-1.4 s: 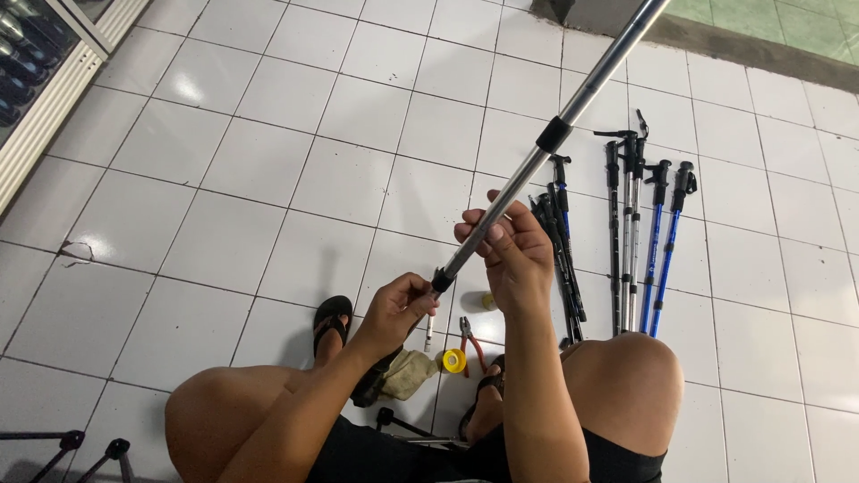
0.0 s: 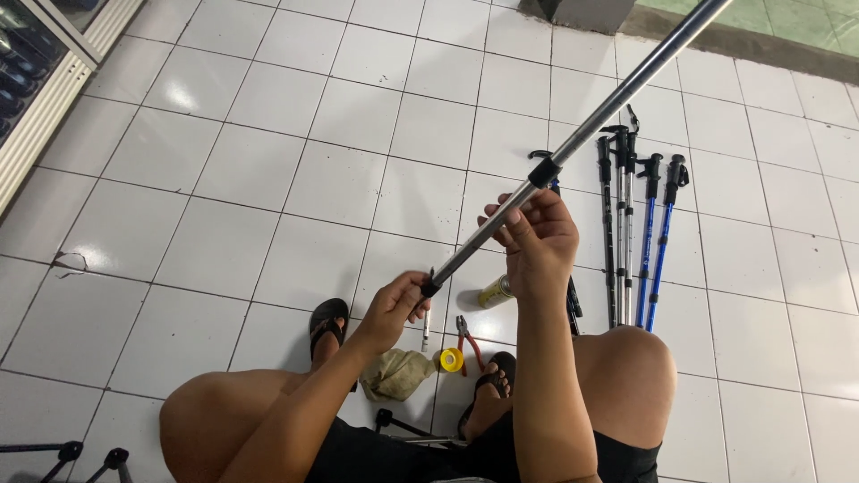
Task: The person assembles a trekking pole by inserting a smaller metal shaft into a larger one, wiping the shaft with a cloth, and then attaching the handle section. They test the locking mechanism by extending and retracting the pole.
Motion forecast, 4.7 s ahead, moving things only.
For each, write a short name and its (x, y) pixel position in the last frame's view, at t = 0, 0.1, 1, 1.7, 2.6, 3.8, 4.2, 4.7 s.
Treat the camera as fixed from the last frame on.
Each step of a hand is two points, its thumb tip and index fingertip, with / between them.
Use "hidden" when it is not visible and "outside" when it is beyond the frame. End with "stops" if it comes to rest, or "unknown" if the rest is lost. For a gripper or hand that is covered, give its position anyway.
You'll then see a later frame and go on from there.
silver trekking pole with black handle: (470, 247) (471, 247) (507, 267) (488, 247) (496, 258) (504, 279) (496, 265) (495, 258)
left hand: (422, 288)/(432, 291) (428, 292)/(428, 287) (442, 314)/(445, 330) (434, 301)/(438, 315) (439, 303)/(439, 318) (437, 293)/(423, 287) (437, 292)/(423, 287) (440, 298)/(431, 293)
right hand: (512, 213)/(523, 194) (512, 210)/(524, 185) (586, 201)/(563, 210) (528, 209)/(529, 184) (467, 269)/(477, 248) (475, 292)/(481, 263) (469, 279)/(478, 260) (459, 284)/(470, 249)

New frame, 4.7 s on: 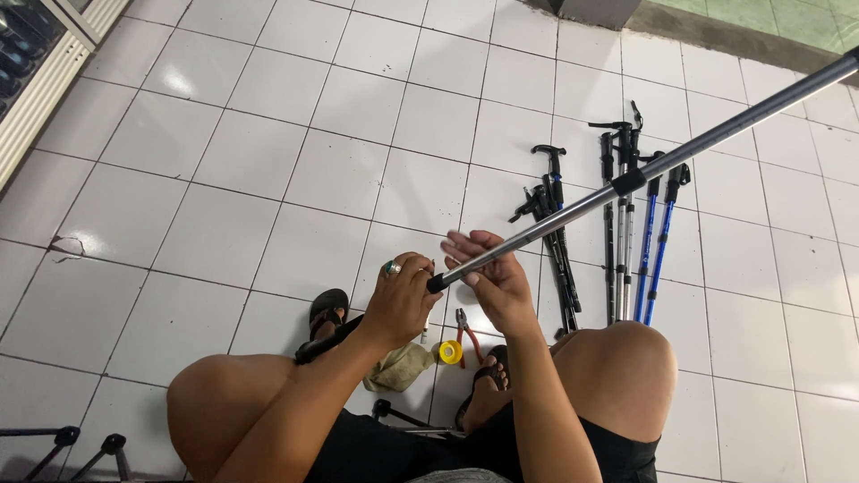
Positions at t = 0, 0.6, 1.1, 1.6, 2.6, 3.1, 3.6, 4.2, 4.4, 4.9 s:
silver trekking pole with black handle: (497, 252) (489, 249) (494, 264) (493, 232) (504, 253) (420, 200) (279, 198) (321, 315) (311, 279) (259, 224)
left hand: (440, 292)/(431, 286) (440, 295)/(432, 302) (439, 311)/(432, 341) (447, 293)/(447, 305) (455, 304)/(445, 310) (404, 259)/(412, 272) (285, 208)/(300, 222) (132, 200)/(166, 209) (201, 193)/(220, 190) (267, 202)/(275, 227)
right hand: (460, 278)/(472, 243) (459, 276)/(464, 253) (513, 263)/(482, 288) (500, 232)/(471, 252) (534, 246)/(497, 265) (413, 293)/(414, 257) (360, 349)/(380, 366) (468, 441)/(466, 425) (444, 416)/(435, 386) (430, 414)/(429, 390)

